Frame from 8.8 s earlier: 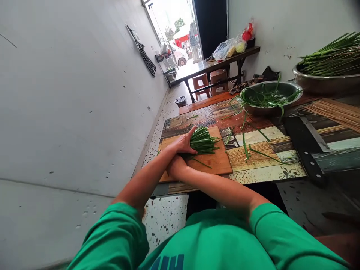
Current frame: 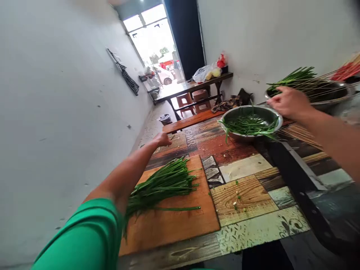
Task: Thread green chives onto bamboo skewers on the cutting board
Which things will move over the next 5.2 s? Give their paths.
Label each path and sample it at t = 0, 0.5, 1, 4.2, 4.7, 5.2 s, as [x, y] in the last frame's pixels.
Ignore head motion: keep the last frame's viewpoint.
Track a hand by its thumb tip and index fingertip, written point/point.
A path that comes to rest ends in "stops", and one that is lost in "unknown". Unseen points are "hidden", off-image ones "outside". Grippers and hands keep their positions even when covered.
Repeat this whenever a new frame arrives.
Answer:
left hand: [170, 148]/[167, 149] [244, 112]/[246, 113] [156, 261]/[161, 253] unknown
right hand: [264, 105]/[266, 109] [334, 146]/[324, 154] unknown

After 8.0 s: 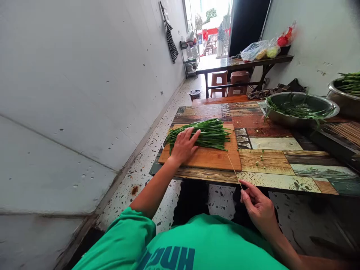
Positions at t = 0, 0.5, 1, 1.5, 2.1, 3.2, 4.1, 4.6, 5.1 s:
left hand: [196, 145]/[199, 133] [183, 149]/[185, 138] [172, 151]/[180, 140] [213, 150]/[212, 148] [217, 153]/[216, 154] [217, 158]/[219, 159] [220, 157]/[220, 157] stops
right hand: [242, 192]/[239, 181] [242, 192]/[239, 181] [240, 192]/[237, 181] [239, 188]/[236, 177] [238, 192]/[233, 182] [244, 199]/[238, 188] [242, 194]/[235, 185] stops

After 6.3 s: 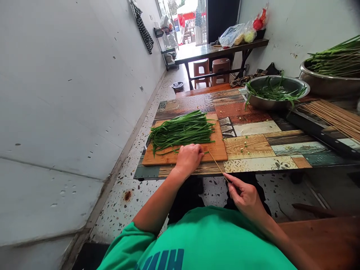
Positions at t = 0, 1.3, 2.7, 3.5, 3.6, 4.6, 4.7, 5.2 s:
bamboo skewer: [218, 166] [215, 164] [214, 160] [214, 160] [214, 160] [216, 159] stops
small bundle of chive strands: [204, 152] [203, 151] [205, 160] stops
left hand: [202, 154]/[201, 154] [203, 150]/[205, 152] [201, 146]/[202, 147] [201, 147]/[204, 146] [201, 147]/[204, 147] [200, 142]/[202, 142] [200, 141]/[201, 142] [201, 139]/[202, 142]
right hand: [229, 185]/[222, 175] [226, 184]/[221, 174] [222, 178]/[219, 171] stops

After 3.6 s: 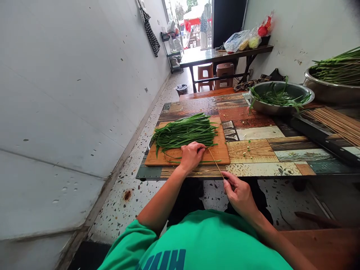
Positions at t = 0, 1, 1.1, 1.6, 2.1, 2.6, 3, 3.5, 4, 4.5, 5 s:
left hand: [204, 149]/[207, 149] [202, 144]/[205, 144] [203, 144]/[204, 144] [204, 141]/[205, 144] [206, 145]/[208, 146] [207, 145]/[208, 146] [209, 148]/[210, 148] [204, 144]/[204, 142] [207, 141]/[207, 142] [205, 145]/[208, 145] [206, 145]/[209, 145]

